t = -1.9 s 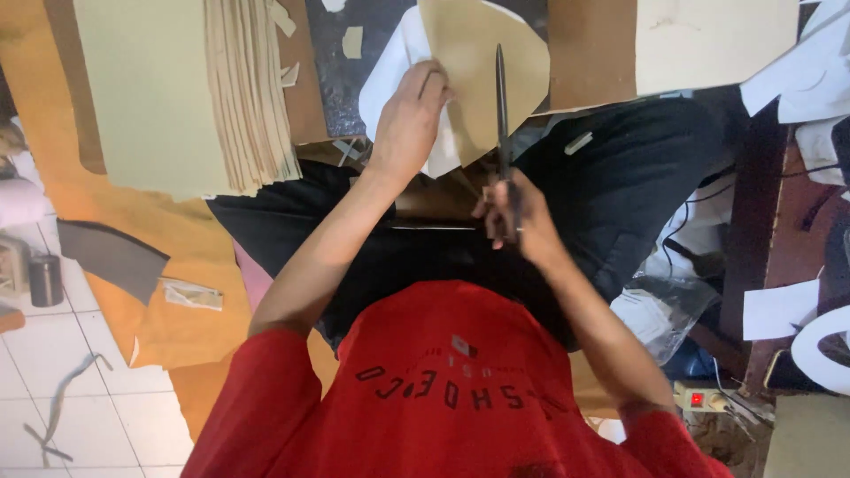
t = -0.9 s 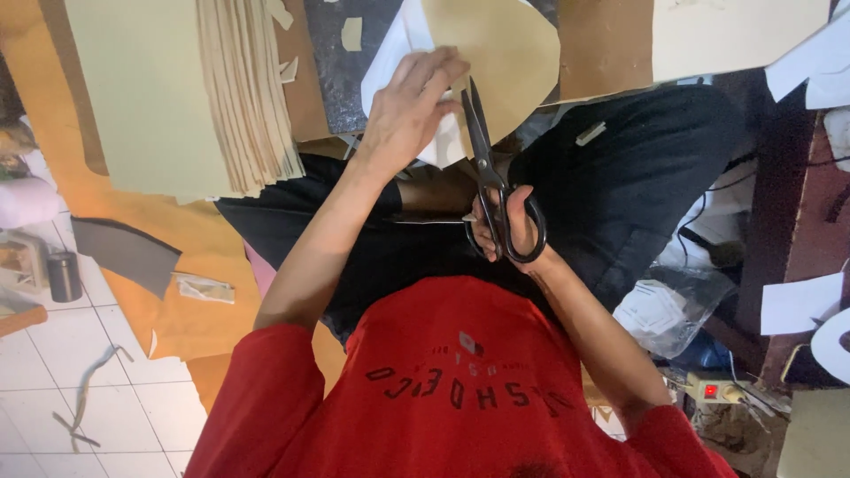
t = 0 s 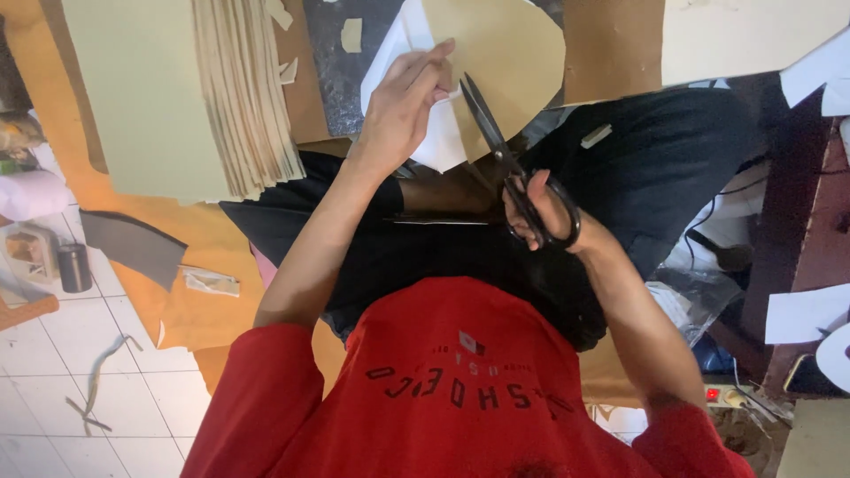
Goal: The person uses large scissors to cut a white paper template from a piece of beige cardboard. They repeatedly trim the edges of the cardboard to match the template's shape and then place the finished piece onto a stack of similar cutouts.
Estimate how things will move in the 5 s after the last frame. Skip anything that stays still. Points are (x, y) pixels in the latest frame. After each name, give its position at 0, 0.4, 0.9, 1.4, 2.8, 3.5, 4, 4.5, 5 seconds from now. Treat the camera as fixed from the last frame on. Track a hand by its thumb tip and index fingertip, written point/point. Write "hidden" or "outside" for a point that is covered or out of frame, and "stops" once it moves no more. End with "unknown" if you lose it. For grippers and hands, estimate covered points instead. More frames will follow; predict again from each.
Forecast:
large black scissors: (509, 162) (512, 149) (525, 141) outside outside stops
white and beige shoe-upper cutout: (461, 84) (461, 81) (460, 81) (460, 81) (451, 86) (451, 83) (456, 120) (472, 130) outside
small white scrap: hidden hidden (427, 55) outside (330, 45) stops
left hand: (437, 84)/(436, 96) (446, 89)/(442, 102) (407, 58)/(417, 61) (298, 1)/(316, 0) (299, 31)/(294, 39) (383, 45)/(370, 45) (396, 134)/(400, 86) (438, 154)/(434, 107) (573, 174)/(539, 23)
right hand: (546, 175)/(517, 215) (537, 154)/(526, 202) (534, 162)/(541, 189) (608, 36)/(653, 1) (456, 101)/(434, 69) (488, 139)/(449, 100) (509, 105)/(504, 88) (496, 158)/(512, 117) (558, 133)/(565, 90)

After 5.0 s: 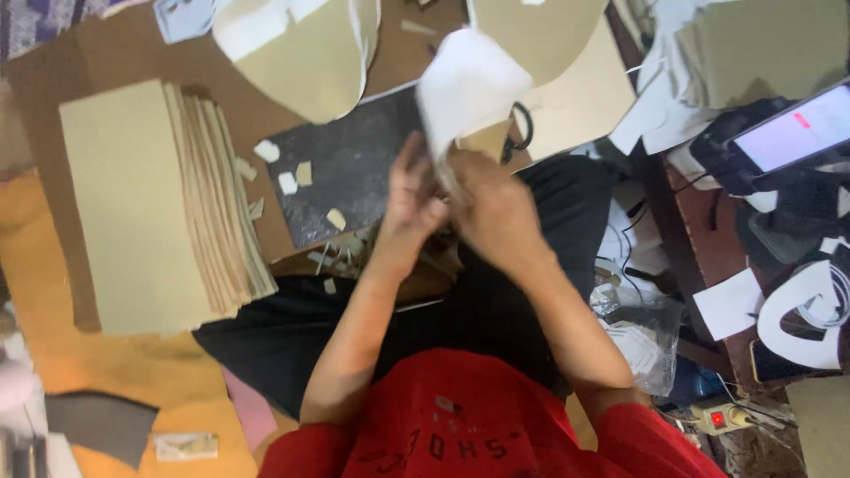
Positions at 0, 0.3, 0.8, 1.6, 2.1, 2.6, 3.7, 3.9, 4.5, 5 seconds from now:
large black scissors: (513, 126) (513, 126) (513, 126) (513, 126) (513, 126) (513, 126) (460, 100) (466, 114) (444, 158) (467, 139)
white and beige shoe-upper cutout: (471, 106) (485, 117) (544, 41) (544, 36) (546, 18) outside (534, 1) stops
white and beige shoe-upper cutout: (292, 33) (292, 33) (292, 33) (292, 33) (292, 33) (292, 33) (296, 27) (293, 38) (385, 153) (400, 180)
left hand: (454, 204)/(415, 131) (441, 104)/(443, 98) (478, 26)/(485, 39) (476, 13)/(474, 42) outside/(480, 19) (487, 3)/(464, 1) (241, 44)/(220, 53) (223, 52)/(218, 68) (416, 233)/(457, 250) (380, 183)/(348, 161)
right hand: (451, 192)/(443, 163) (549, 131)/(607, 82) (602, 29)/(608, 17) (601, 20)/(604, 15) (600, 6)/(602, 3) outside (480, 135)/(500, 113) (479, 151)/(498, 133) (405, 171)/(412, 152) (454, 142)/(461, 117)

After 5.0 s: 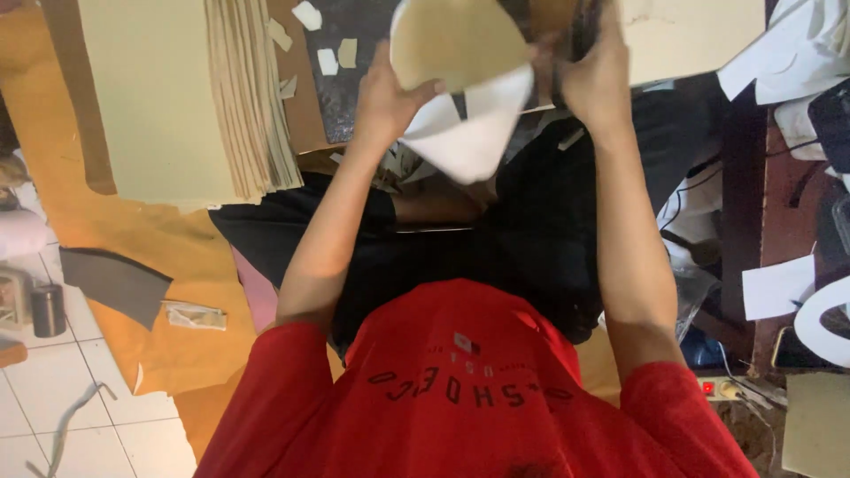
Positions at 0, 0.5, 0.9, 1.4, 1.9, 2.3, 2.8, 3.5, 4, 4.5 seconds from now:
large black scissors: (582, 33) (508, 152) (501, 153) (499, 148) (495, 144) (491, 160) (472, 153) (523, 144) (530, 114) (552, 56)
left hand: (442, 80)/(407, 46) (458, 81)/(460, 70) (451, 63)/(456, 60) (454, 77)/(456, 71) (457, 79)/(457, 70) (435, 88)/(430, 85) (435, 94)/(430, 89) (451, 76)/(440, 66) (442, 54)/(443, 61) (429, 66)/(440, 67)
right hand: (550, 40)/(573, 4) (517, 160)/(519, 211) (505, 158)/(505, 203) (511, 147)/(503, 201) (490, 148)/(501, 202) (495, 179)/(501, 220) (464, 161)/(484, 201) (519, 159)/(533, 203) (524, 131)/(549, 159) (495, 81)/(527, 70)

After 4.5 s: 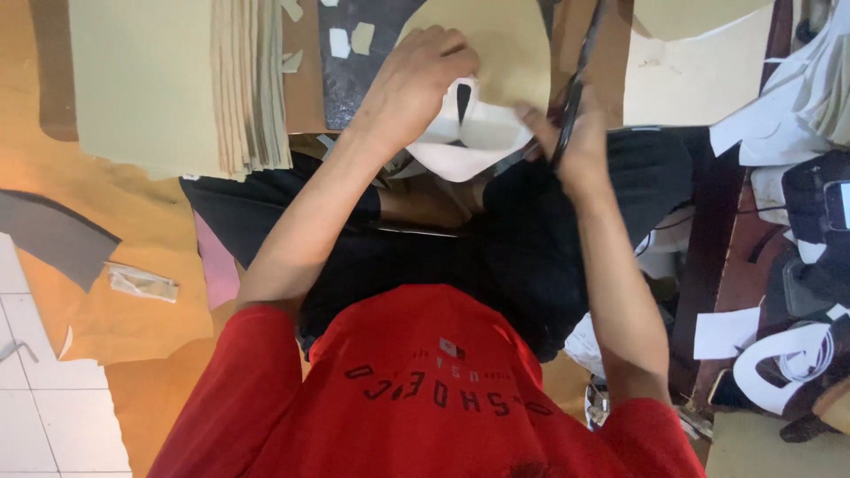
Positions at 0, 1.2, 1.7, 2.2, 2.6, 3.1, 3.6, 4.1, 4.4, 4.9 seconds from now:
large black scissors: (575, 90) (502, 163) (513, 163) (511, 143) (521, 151) (599, 62) (592, 33) stops
white and beige shoe-upper cutout: (471, 86) (469, 88) (467, 85) (470, 82) (467, 84) (467, 84) (461, 92) (457, 92) (461, 85) (540, 95)
small white scrap: hidden hidden hidden hidden (425, 83) (373, 0) hidden hidden hidden hidden
left hand: (452, 76)/(464, 79) (461, 90)/(463, 94) (447, 87)/(461, 86) (449, 88)/(463, 94) (436, 86)/(444, 84) outside outside/(374, 2) (436, 51)/outside (432, 47)/outside (452, 94)/(493, 111)
right hand: (516, 104)/(548, 99) (547, 175)/(503, 213) (541, 171)/(516, 212) (550, 143)/(517, 192) (540, 158)/(524, 194) (583, 101)/(623, 91) (450, 59)/(499, 73) (464, 74)/(509, 69) (464, 95)/(505, 91) (648, 107)/(536, 79)

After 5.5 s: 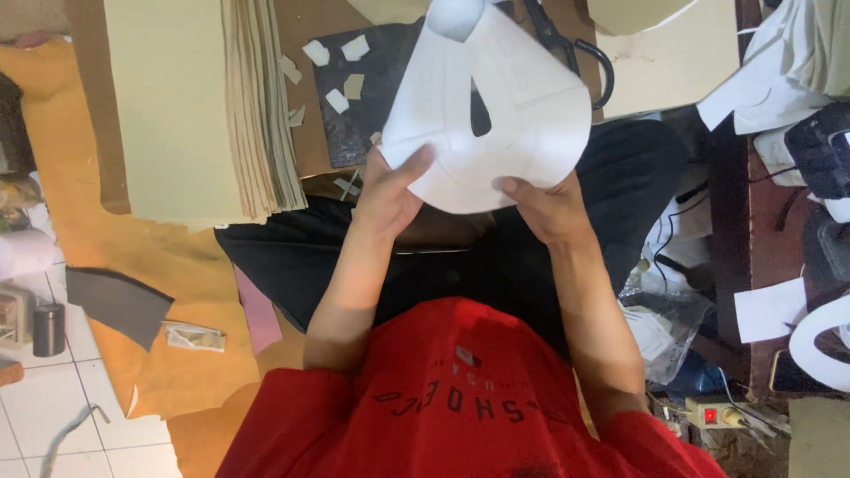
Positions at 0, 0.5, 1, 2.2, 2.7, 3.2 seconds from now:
white and beige shoe-upper cutout: (483, 117) (494, 136) (563, 28) outside outside outside
left hand: (399, 129)/(422, 107) (453, 131)/(454, 105) (556, 83)/(518, 36) outside outside outside
right hand: (510, 180)/(525, 130) (539, 146)/(540, 109) (532, 118)/(524, 73) outside outside (562, 78)/(584, 67)

